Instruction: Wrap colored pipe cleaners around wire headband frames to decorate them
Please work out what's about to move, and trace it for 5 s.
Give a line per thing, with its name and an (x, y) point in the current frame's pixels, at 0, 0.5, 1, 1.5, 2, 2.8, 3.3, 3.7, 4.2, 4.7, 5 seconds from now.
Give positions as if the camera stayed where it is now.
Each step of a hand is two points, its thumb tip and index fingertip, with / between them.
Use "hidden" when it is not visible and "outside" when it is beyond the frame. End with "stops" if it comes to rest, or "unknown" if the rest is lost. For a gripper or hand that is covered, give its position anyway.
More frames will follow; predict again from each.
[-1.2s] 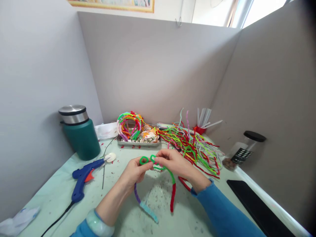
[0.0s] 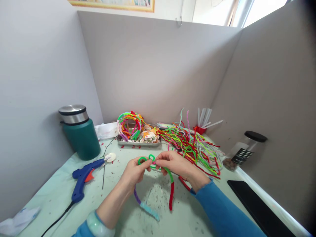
right hand: (155, 163)/(156, 166) (155, 164)/(156, 165) (156, 165)/(156, 165) (156, 164)/(156, 165) (153, 159)/(154, 160) (154, 156)/(154, 160) (154, 158)/(154, 162) (153, 156)/(153, 158) (153, 162)/(153, 162) (157, 154)/(155, 157) (157, 164)/(155, 168)

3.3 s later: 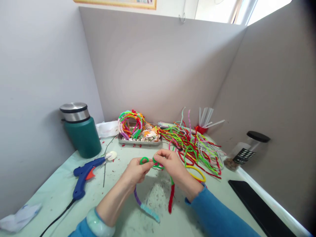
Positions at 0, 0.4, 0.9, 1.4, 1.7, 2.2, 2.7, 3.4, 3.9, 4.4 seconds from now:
left hand: (157, 161)/(149, 167) (155, 158)/(149, 164) (154, 158)/(150, 161) (152, 157)/(148, 160) (155, 161)/(155, 163) (157, 164)/(153, 166) (157, 165)/(156, 167) (158, 165)/(155, 168) (159, 163)/(155, 164) (160, 162)/(153, 170)
right hand: (155, 157)/(155, 161) (154, 154)/(154, 157) (154, 161)/(154, 161) (159, 152)/(156, 156) (158, 162)/(156, 166) (160, 166)/(157, 170) (159, 161)/(159, 163) (159, 162)/(158, 164) (159, 161)/(159, 163) (159, 159)/(161, 163)

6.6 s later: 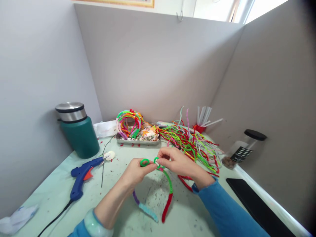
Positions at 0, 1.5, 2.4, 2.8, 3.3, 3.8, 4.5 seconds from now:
multicolored pipe cleaner headband with green loops: (154, 163) (149, 157) (150, 160) stops
left hand: (159, 164)/(155, 169) (150, 156)/(142, 164) (155, 159)/(145, 165) (153, 159)/(143, 165) (152, 159)/(142, 165) (152, 158)/(144, 164) (156, 161)/(150, 163)
right hand: (159, 161)/(161, 163) (150, 161)/(154, 162) (155, 155)/(156, 160) (154, 157)/(152, 156) (152, 161)/(153, 164) (155, 156)/(153, 154) (151, 158)/(157, 159)

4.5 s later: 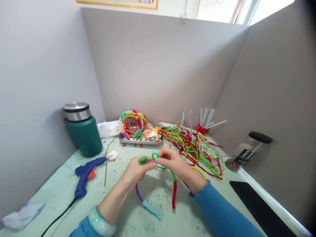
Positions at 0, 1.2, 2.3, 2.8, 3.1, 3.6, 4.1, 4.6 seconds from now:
left hand: (159, 162)/(153, 163) (154, 157)/(149, 163) (157, 157)/(151, 161) stops
right hand: (155, 159)/(160, 159) (156, 160)/(153, 160) (156, 159)/(158, 161) (156, 160)/(159, 165) (157, 163)/(157, 161) (159, 159)/(155, 158) (158, 155)/(154, 153) (158, 159)/(155, 160)

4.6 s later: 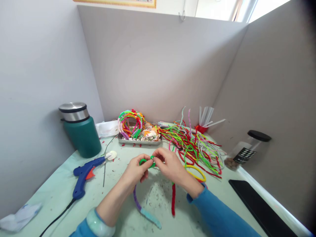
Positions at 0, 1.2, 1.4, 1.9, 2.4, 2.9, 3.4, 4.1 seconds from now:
left hand: (155, 159)/(152, 163) (156, 161)/(152, 161) (157, 161)/(154, 163) (156, 160)/(152, 165) (153, 158)/(149, 161) (156, 163)/(151, 162) (156, 166)/(152, 162) (156, 160)/(151, 164)
right hand: (157, 159)/(154, 160) (156, 159)/(154, 159) (156, 159)/(156, 162) (157, 160)/(157, 163) (161, 154)/(160, 154) (159, 161)/(158, 162) (155, 167)/(155, 163) (154, 162)/(155, 163)

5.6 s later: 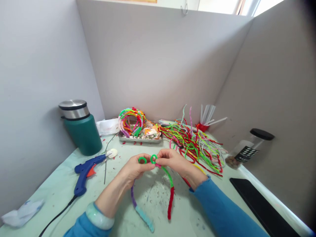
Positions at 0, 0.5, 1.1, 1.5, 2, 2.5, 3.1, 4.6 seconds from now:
multicolored pipe cleaner headband with green loops: (152, 163) (151, 162) (150, 162) (151, 161) (152, 163) (151, 164) (151, 161) (152, 152)
left hand: (158, 165)/(153, 161) (157, 161)/(151, 163) (157, 161)/(150, 163) (154, 158)/(150, 160) (154, 159)/(149, 161) (154, 159)/(149, 162) (154, 159)/(151, 159) (150, 154)/(146, 158)
right hand: (156, 163)/(158, 162) (155, 160)/(155, 159) (157, 158)/(155, 158) (156, 155)/(156, 157) (154, 161)/(157, 162) (156, 163)/(158, 164) (154, 160)/(155, 160) (157, 153)/(160, 154)

